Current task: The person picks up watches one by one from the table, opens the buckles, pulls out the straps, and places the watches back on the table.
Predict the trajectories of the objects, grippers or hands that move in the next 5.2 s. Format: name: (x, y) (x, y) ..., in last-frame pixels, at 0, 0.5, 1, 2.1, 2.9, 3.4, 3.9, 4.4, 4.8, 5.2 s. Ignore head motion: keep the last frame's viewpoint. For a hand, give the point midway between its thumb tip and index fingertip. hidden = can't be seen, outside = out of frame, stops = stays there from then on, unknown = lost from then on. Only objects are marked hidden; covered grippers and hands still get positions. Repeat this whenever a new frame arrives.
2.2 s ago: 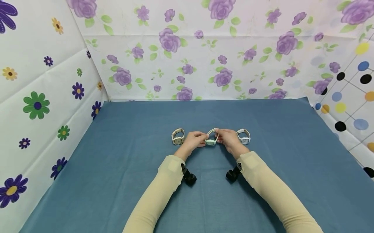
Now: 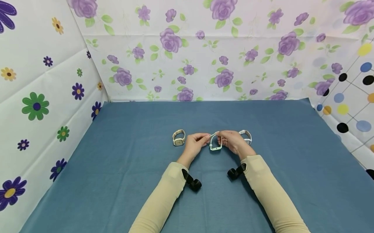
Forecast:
mint green wristwatch: (216, 147) (215, 148) (212, 148) (209, 153) (208, 151) (208, 153) stops

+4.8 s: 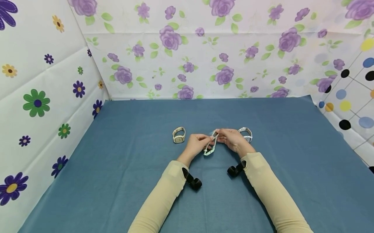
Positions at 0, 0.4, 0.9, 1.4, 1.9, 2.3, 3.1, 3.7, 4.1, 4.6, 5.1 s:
mint green wristwatch: (209, 151) (209, 152) (209, 153) (208, 154) (209, 155) (208, 152) (210, 149) (210, 149) (210, 147) (211, 145) (211, 142)
left hand: (211, 138) (210, 137) (211, 138) (210, 139) (210, 140) (210, 138) (205, 134) (202, 132) (199, 130) (195, 127) (193, 125)
right hand: (213, 130) (212, 131) (212, 132) (210, 133) (211, 132) (210, 132) (207, 138) (207, 140) (208, 140) (209, 138) (210, 135)

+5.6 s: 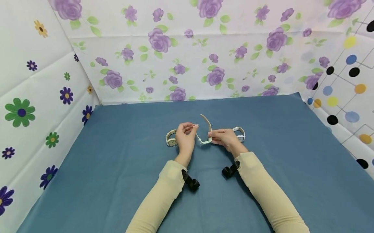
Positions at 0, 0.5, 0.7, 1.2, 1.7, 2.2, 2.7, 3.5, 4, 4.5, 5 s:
beige wristwatch: (172, 142) (172, 142) (172, 142) (172, 142) (172, 142) (172, 142) (172, 142) (170, 144) (172, 150) (174, 154) (173, 156)
left hand: (192, 124) (195, 126) (195, 127) (197, 129) (196, 128) (183, 121) (167, 127) (167, 135) (172, 138) (171, 141) (172, 143)
right hand: (206, 132) (208, 133) (208, 134) (209, 135) (212, 130) (202, 126) (184, 128) (177, 134) (175, 137) (174, 141) (175, 143)

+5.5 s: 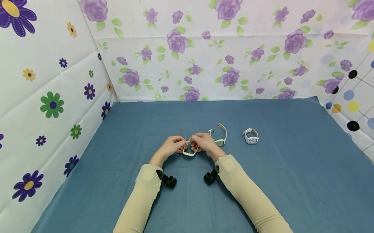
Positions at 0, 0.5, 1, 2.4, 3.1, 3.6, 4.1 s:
beige wristwatch: (189, 153) (190, 152) (188, 151) (187, 155) (182, 154) (182, 158) (182, 157)

